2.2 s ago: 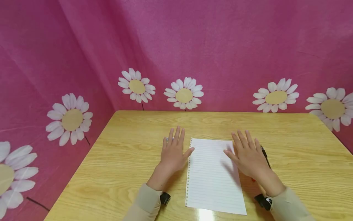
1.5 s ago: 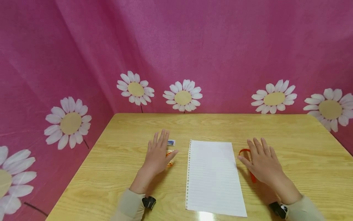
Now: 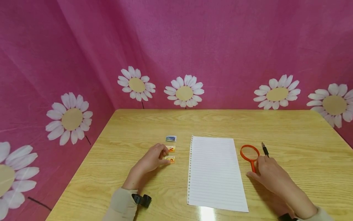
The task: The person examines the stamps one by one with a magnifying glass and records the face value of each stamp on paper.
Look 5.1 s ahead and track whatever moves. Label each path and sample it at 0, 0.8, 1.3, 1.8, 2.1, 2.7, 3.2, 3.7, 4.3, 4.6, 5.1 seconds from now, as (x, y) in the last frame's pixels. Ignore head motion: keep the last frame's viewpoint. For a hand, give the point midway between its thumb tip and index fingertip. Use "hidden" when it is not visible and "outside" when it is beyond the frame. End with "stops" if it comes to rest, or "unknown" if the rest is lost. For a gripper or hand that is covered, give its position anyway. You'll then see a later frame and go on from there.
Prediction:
orange magnifying glass: (251, 157) (251, 157) (250, 157) (248, 156) (247, 155) (244, 153) (240, 152) (236, 153) (230, 154) (227, 154) (223, 154)
right hand: (252, 169) (252, 170) (255, 168) (256, 165) (256, 164) (254, 162) (251, 161) (248, 161) (242, 161) (240, 162) (237, 161)

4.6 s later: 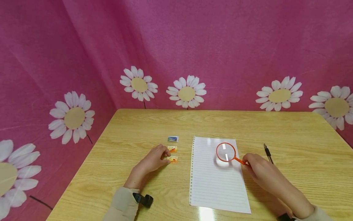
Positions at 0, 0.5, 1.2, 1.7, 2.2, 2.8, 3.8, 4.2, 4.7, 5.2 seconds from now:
orange magnifying glass: (230, 155) (225, 155) (219, 156) (214, 158) (209, 159) (203, 159) (189, 161) (185, 163) (182, 164) (181, 164)
right hand: (243, 163) (239, 162) (233, 162) (228, 163) (223, 164) (217, 164) (205, 164) (200, 165) (197, 166) (197, 166)

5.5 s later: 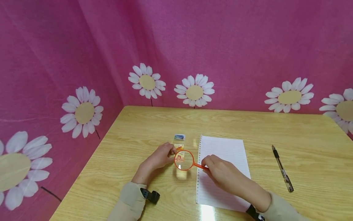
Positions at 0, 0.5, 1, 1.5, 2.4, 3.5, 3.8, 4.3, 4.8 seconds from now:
orange magnifying glass: (189, 162) (190, 162) (194, 162) (200, 161) (214, 162) (230, 162) (237, 163) (246, 162) (254, 162)
right hand: (205, 165) (206, 165) (210, 165) (215, 165) (228, 168) (246, 170) (251, 171) (261, 172) (268, 172)

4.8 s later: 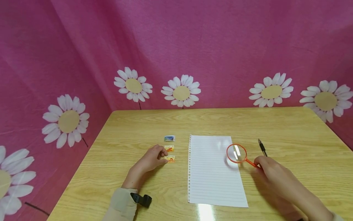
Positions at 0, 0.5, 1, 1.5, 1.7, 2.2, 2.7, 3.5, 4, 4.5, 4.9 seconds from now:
orange magnifying glass: (241, 157) (246, 154) (250, 151) (250, 152) stops
left hand: (169, 156) (169, 157) (169, 157) (169, 156) (169, 156) (169, 156) (169, 156) (177, 157) (186, 165) (192, 178) (194, 186)
right hand: (254, 165) (256, 164) (258, 162) (258, 162) (257, 162) (257, 164) (256, 168) (257, 157) (262, 151) (262, 147) (260, 145)

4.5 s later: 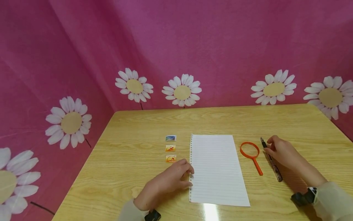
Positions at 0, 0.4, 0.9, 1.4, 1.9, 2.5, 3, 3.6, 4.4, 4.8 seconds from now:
black pen: (271, 160) (271, 160) (272, 159) (270, 148) (279, 158) (273, 152) (301, 131) (296, 137) (252, 146) (236, 146)
left hand: (194, 177) (195, 186) stops
right hand: (264, 145) (263, 144) (263, 143) (263, 145) (268, 145) (269, 143) (276, 133) (272, 138) (230, 148) (216, 149)

